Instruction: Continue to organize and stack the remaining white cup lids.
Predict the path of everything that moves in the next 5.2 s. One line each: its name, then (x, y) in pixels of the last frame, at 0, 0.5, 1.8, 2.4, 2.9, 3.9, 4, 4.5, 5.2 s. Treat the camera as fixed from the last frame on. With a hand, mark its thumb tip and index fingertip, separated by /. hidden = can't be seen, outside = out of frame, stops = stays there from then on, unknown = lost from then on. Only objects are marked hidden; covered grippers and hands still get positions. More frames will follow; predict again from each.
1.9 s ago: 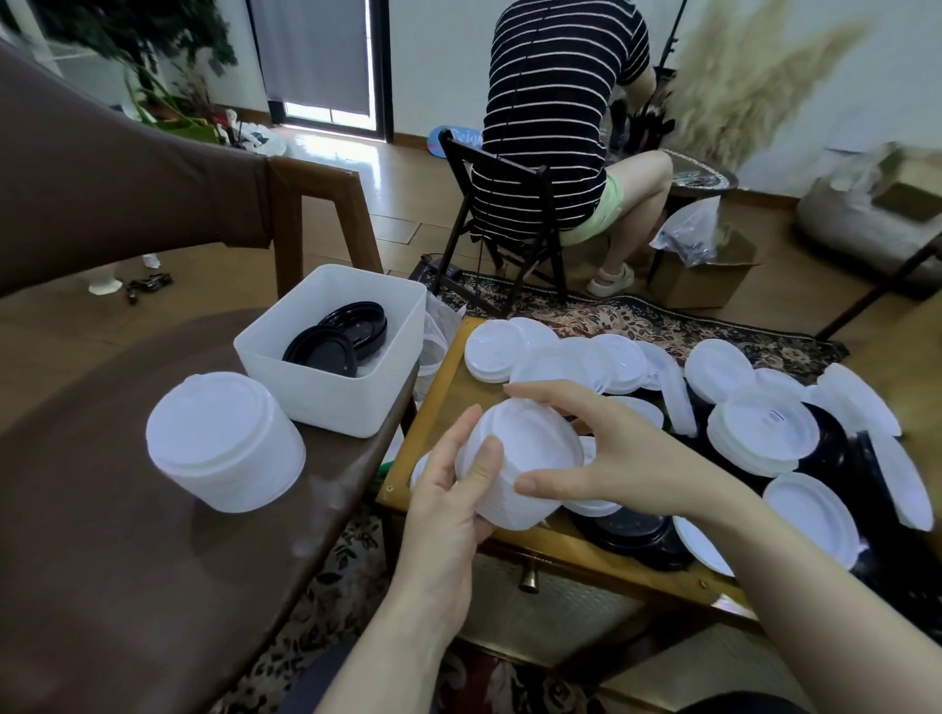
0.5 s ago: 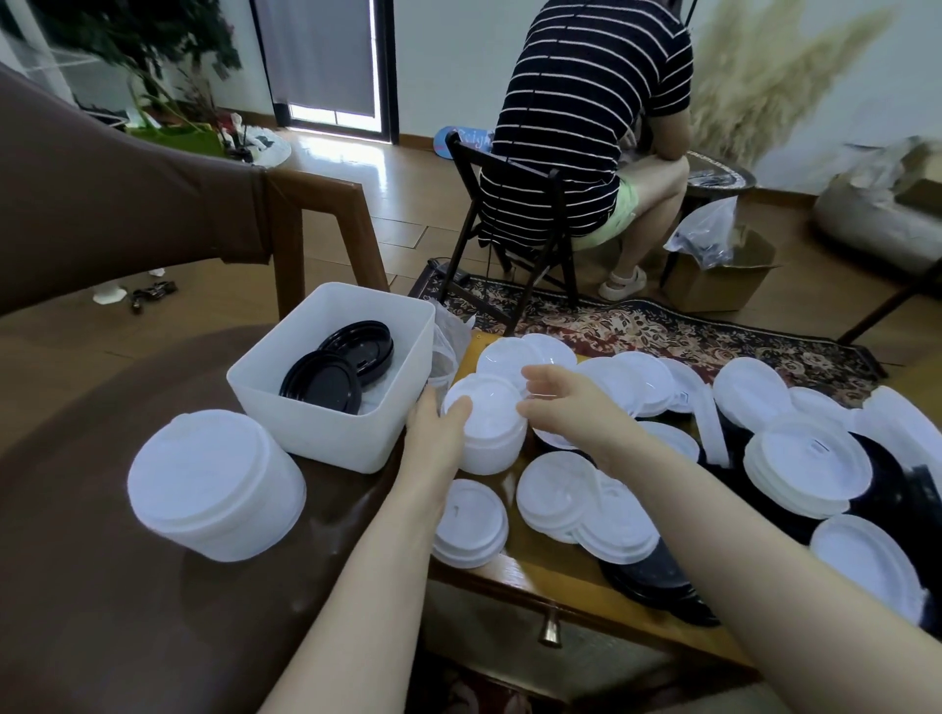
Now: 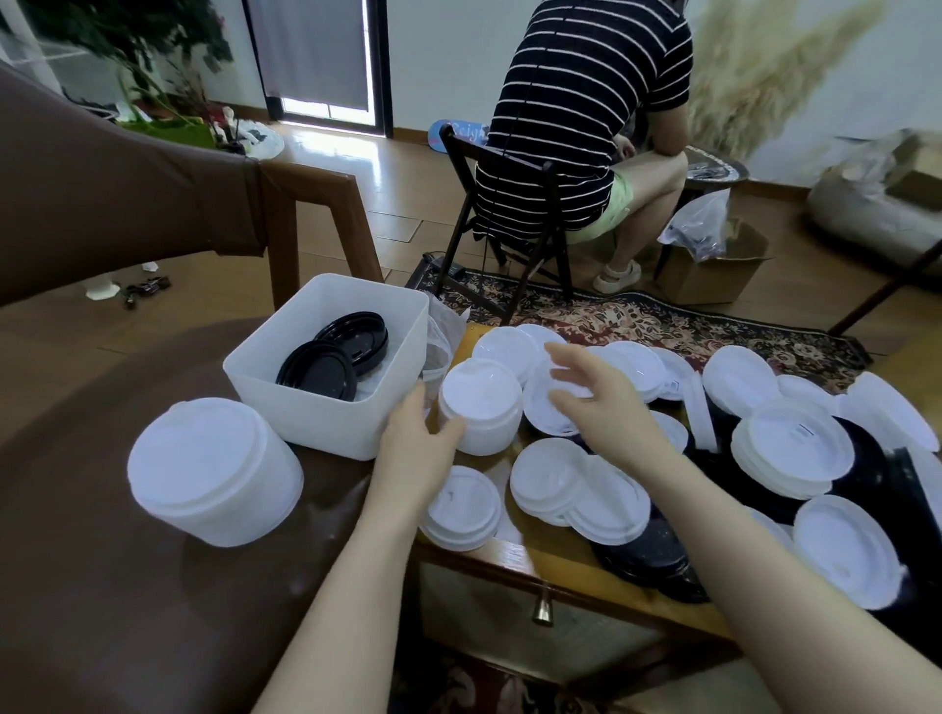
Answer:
short stack of white cup lids: (462, 508) (489, 508) (536, 402) (471, 503) (436, 486) stops
small stack of white cup lids: (551, 400) (551, 400) (585, 393) (637, 388) (583, 426) (578, 408) (584, 410) (634, 440) (592, 420)
translucent white cup lid: (602, 374) (602, 374) (602, 374) (602, 374) (602, 374) (613, 357) (625, 368) (646, 415) (593, 406)
left hand: (461, 413)/(440, 377) (494, 520)/(450, 432) (560, 410)/(541, 355) (462, 474)/(459, 447) (486, 406)/(491, 390) (546, 391)/(569, 381) (552, 392)/(576, 380) (577, 390)/(630, 393) (575, 403)/(592, 390)
right hand: (557, 387)/(544, 342) (593, 390)/(597, 361) (569, 455)/(586, 393) (609, 435)/(632, 377) (559, 476)/(580, 392) (647, 345)/(662, 350) (646, 369)/(669, 374) (632, 462)/(639, 371) (662, 340)/(674, 298)

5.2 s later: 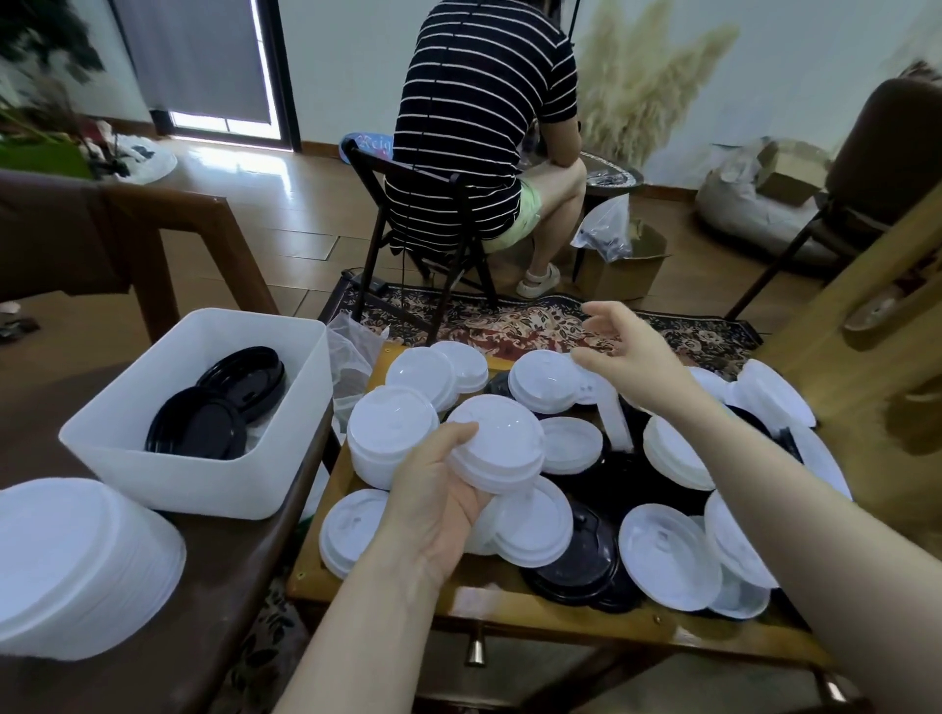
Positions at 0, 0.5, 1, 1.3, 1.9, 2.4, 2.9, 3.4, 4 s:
small stack of white cup lids: (496, 448) (495, 440) (519, 454) (528, 454) (488, 413) (523, 444) (587, 480) (629, 442) (614, 433)
few nested white cup lids: (545, 380) (535, 363) (524, 432) (534, 437) (502, 398) (553, 448) (634, 484) (678, 429) (654, 417)
few nested white cup lids: (776, 395) (776, 395) (776, 395) (776, 395) (776, 395) (776, 395) (776, 395) (764, 386) (711, 357)
left hand: (486, 425)/(501, 410) (478, 425)/(492, 408) (505, 413)/(538, 403) (509, 438)/(531, 419) (479, 384)/(455, 367) (507, 418)/(504, 393) (569, 451)/(580, 432) (618, 418)/(619, 399) (603, 411)/(609, 389)
right hand: (570, 349)/(577, 306) (528, 387)/(536, 324) (508, 470)/(509, 377) (511, 487)/(515, 385) (694, 404)/(684, 357) (749, 539)/(739, 466) (834, 504)/(856, 436) (765, 378)/(767, 362) (763, 361)/(745, 356)

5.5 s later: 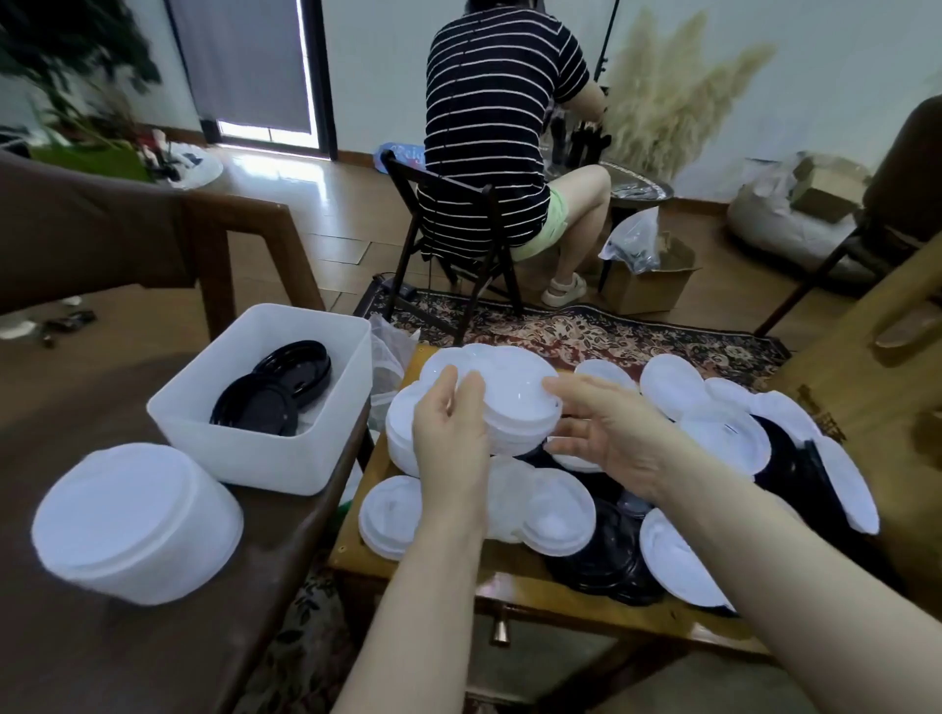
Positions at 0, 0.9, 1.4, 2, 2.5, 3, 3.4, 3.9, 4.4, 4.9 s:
small stack of white cup lids: (511, 420) (435, 410) (432, 404) (425, 396) (415, 393) stops
few nested white cup lids: (511, 387) (429, 389) (431, 384) (421, 376) stops
small stack of white cup lids: (492, 364) (492, 364) (492, 364) (492, 364) (492, 364) (495, 373) (520, 354) (512, 426) stops
small stack of white cup lids: (445, 367) (445, 367) (445, 367) (445, 367) (445, 367) (445, 367) (445, 367) (445, 367) (478, 364) (480, 371)
left hand: (483, 363)/(469, 358) (403, 384)/(405, 376) (397, 376)/(391, 372) (410, 383)/(389, 373) (485, 369)/(476, 330) (498, 390)/(502, 367) (513, 379)/(499, 382) (514, 424)/(505, 408) (508, 422)/(504, 406) (510, 425)/(507, 413)
right hand: (538, 383)/(532, 388) (461, 384)/(464, 387) (457, 388)/(463, 397) (462, 393)/(461, 394) (504, 348)/(501, 335) (452, 358)/(469, 344) (530, 333)/(527, 332) (499, 352)/(504, 325) (468, 397)/(471, 341) (472, 397)/(470, 344)

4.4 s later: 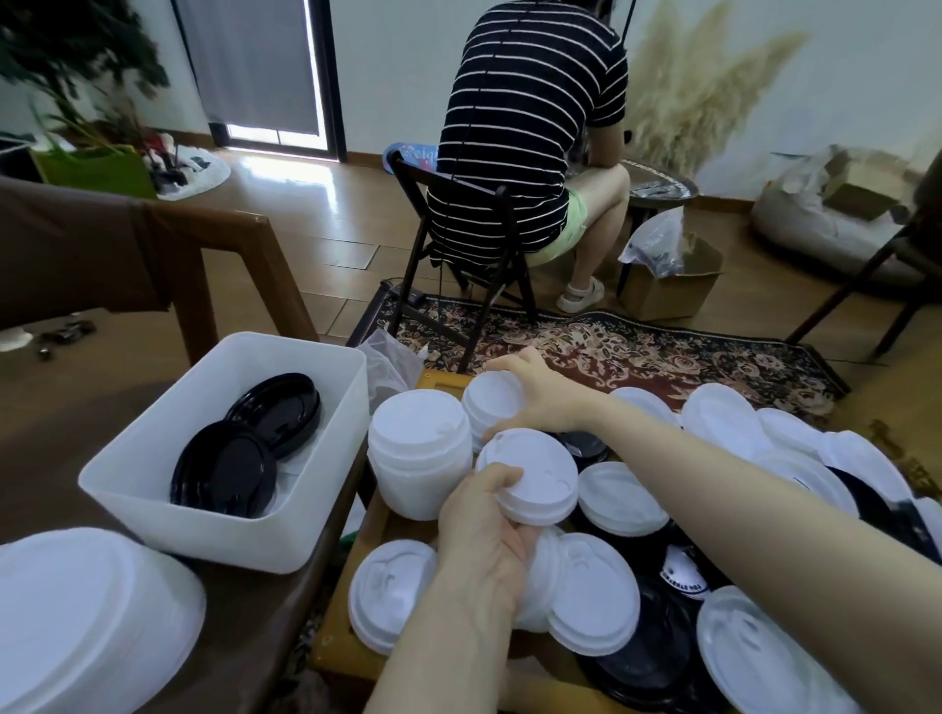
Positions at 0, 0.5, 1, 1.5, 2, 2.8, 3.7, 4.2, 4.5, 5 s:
small stack of white cup lids: (528, 474) (532, 481) (536, 479) (523, 478) (554, 472) (620, 509) (604, 502) (597, 496) (624, 497) (748, 540)
small stack of white cup lids: (493, 403) (498, 415) (507, 409) (498, 412) (764, 537) hidden hidden (897, 658) hidden hidden
left hand: (530, 476)/(524, 451) (532, 481)/(528, 460) (536, 477)/(531, 453) (522, 474)/(518, 455) (522, 454)/(551, 433) (580, 448)/(606, 441) (595, 458)/(604, 446) (587, 455)/(590, 442) (610, 455)/(621, 446) (763, 539)/(726, 480)
right hand: (480, 436)/(484, 366) (485, 435)/(483, 371) (485, 433)/(497, 361) (485, 436)/(488, 368) (607, 441)/(643, 341) (693, 488)/(714, 397) (611, 512)/(638, 405) (645, 463)/(626, 452) (664, 466)/(662, 450) (824, 521)/(778, 495)

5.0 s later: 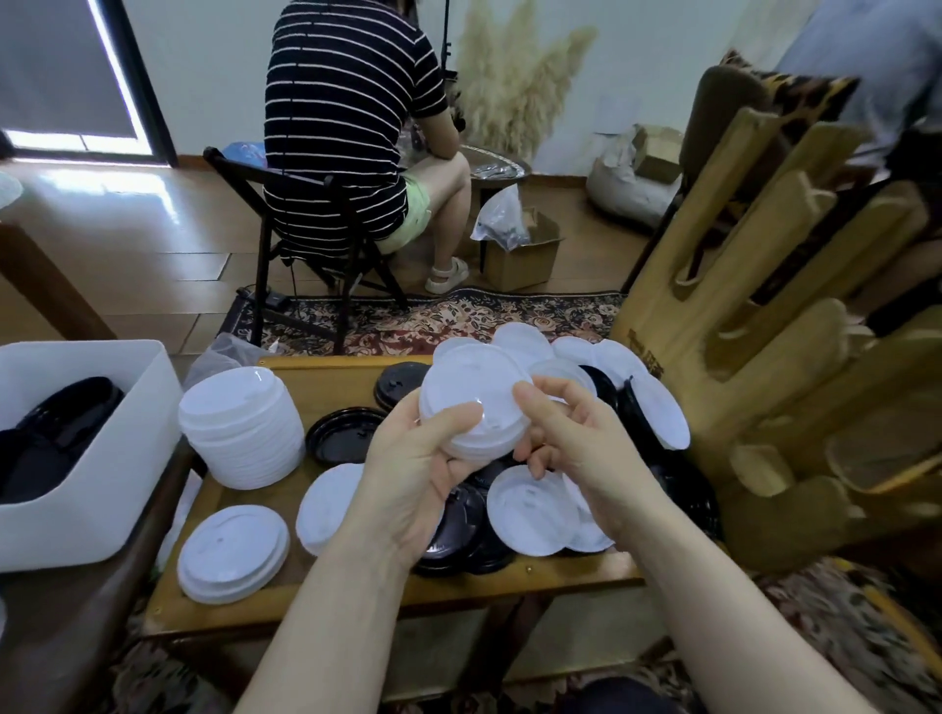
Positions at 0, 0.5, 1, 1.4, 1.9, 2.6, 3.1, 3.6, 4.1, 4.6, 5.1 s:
small stack of white cup lids: (475, 415) (506, 438) (504, 441) (506, 444) (498, 448) (512, 466) (499, 464) (492, 461) (476, 448) (450, 403) (406, 394)
small stack of white cup lids: (475, 390) (506, 415) (506, 420) (506, 424) hidden hidden hidden hidden hidden hidden hidden
few nested white cup lids: (661, 411) (655, 410) (671, 381) (571, 369) (516, 402) (523, 429) (511, 430) (498, 436) (479, 426) (452, 385) (410, 377)
left hand: (479, 410)/(478, 382) (493, 410)/(503, 396) (493, 416)/(503, 399) (463, 403)/(501, 399) (466, 390)/(499, 393) (483, 401)/(518, 413) (455, 397)/(501, 407) (483, 422)/(500, 416) (466, 415)/(471, 398) (434, 372)/(446, 366) (388, 366)/(404, 361)
right hand: (516, 387)/(513, 384) (684, 450)/(663, 403) (695, 406)/(692, 372) (613, 398)/(592, 362) (552, 391)/(541, 385) (523, 370)/(499, 376) (504, 455)/(499, 351) (513, 478)/(480, 369) (501, 431)/(486, 431) (516, 350)/(513, 342) (499, 364)/(513, 366)

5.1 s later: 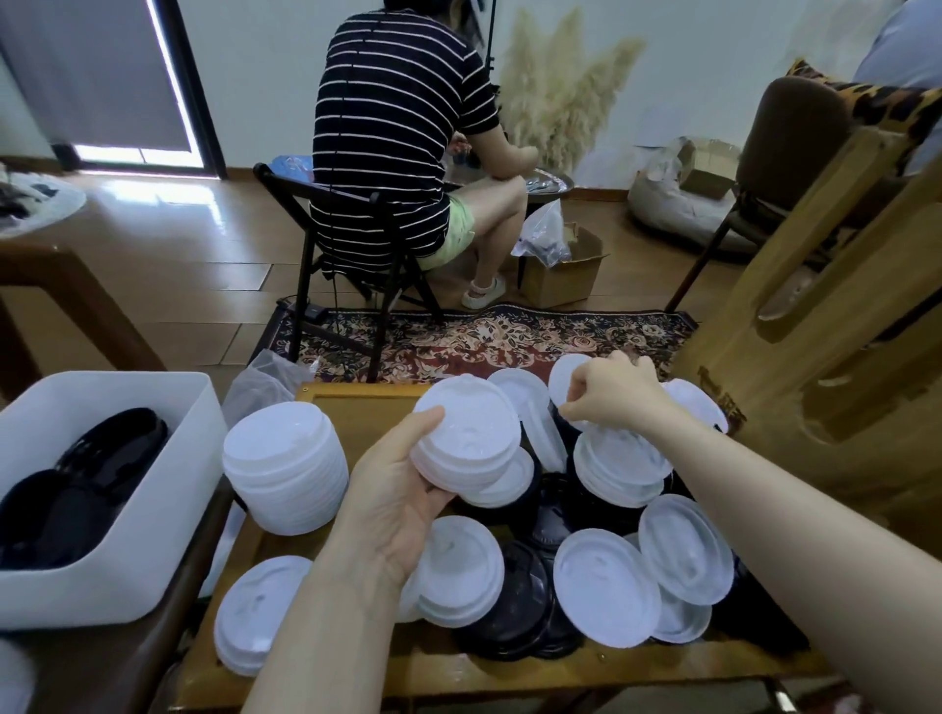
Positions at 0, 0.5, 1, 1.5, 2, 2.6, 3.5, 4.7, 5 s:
small stack of white cup lids: (465, 445) (508, 460) (530, 484) (566, 491) (564, 494) (553, 481) (549, 454) (555, 487) (545, 485)
few nested white cup lids: (467, 421) (508, 436) hidden hidden hidden hidden hidden hidden hidden
white cup lid: (571, 383) (598, 339) (576, 434) (579, 451) (568, 459) (554, 450) (553, 430) hidden hidden
white cup lid: (696, 405) (696, 405) (696, 405) (696, 405) (696, 405) (696, 405) (686, 401) (565, 457) (548, 455)
left hand: (447, 413)/(463, 407) (484, 428)/(493, 420) (498, 438)/(521, 425) (521, 443)/(555, 427) (533, 448)/(561, 435) (545, 456)/(540, 425) (532, 428)/(537, 402) (541, 429)/(556, 421) (520, 451)/(539, 428)
right hand: (558, 404)/(573, 406) (640, 334)/(636, 336) (630, 410)/(605, 415) (596, 429)/(598, 429) (583, 439)/(577, 446) (579, 458)/(568, 433) (687, 438)/(661, 375) (556, 504)/(532, 382) (567, 430)/(560, 383)

